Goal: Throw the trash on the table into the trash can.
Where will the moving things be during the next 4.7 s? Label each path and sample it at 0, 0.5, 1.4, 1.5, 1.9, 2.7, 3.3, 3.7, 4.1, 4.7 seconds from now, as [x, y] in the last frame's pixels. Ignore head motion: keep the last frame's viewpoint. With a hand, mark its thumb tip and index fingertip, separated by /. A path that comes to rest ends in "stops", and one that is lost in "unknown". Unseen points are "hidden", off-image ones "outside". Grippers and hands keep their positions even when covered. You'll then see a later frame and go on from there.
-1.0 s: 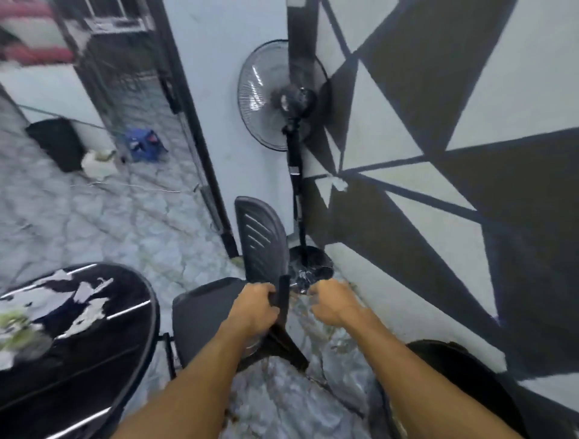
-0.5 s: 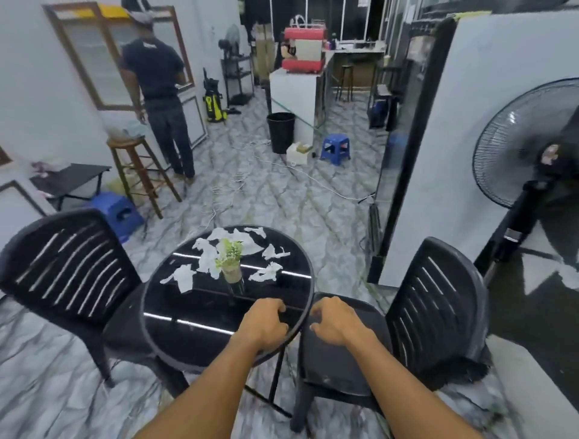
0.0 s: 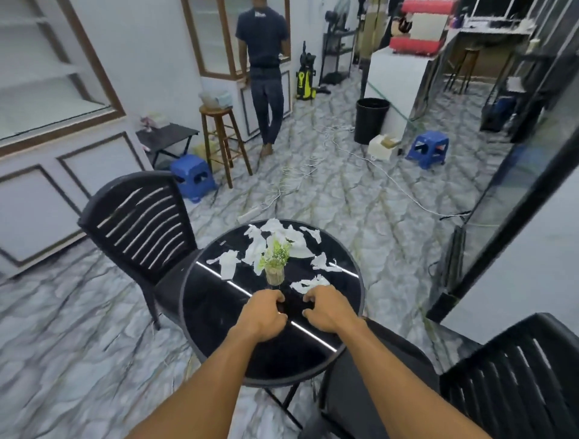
crumpled white tissues: [276, 243] [276, 243] [271, 252] [275, 254] [271, 257] [279, 248] [289, 256] [316, 263] [318, 276] [330, 293]
left hand: [284, 315]/[284, 302] [230, 270]/[231, 258] [241, 239]/[245, 240] [249, 244]/[253, 244] [245, 235]/[255, 229] [257, 224]/[264, 221] [272, 230]/[281, 222] [304, 228]/[312, 225] [305, 238]/[314, 236] [318, 259]/[327, 256]
right hand: [305, 312]/[304, 298] [244, 266]/[243, 262] [271, 225]/[272, 223] [277, 227]/[278, 226] [273, 250]/[276, 238] [293, 234]/[287, 232] [300, 242]/[301, 234] [324, 248]/[324, 242] [324, 262]/[332, 259] [343, 283]/[336, 274]

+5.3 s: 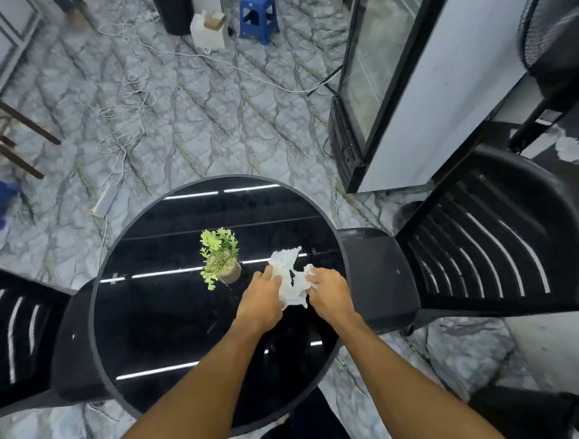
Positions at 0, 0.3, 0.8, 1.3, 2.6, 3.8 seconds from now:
crumpled white tissues: [290, 276] [294, 287] [329, 270] [550, 334] outside outside
left hand: [282, 303]/[279, 284] [278, 302]/[276, 302] [311, 282]/[309, 280] [539, 343]/[535, 329] outside outside
right hand: [313, 288]/[307, 277] [323, 299]/[316, 289] [355, 285]/[357, 271] [568, 366]/[570, 349] outside outside

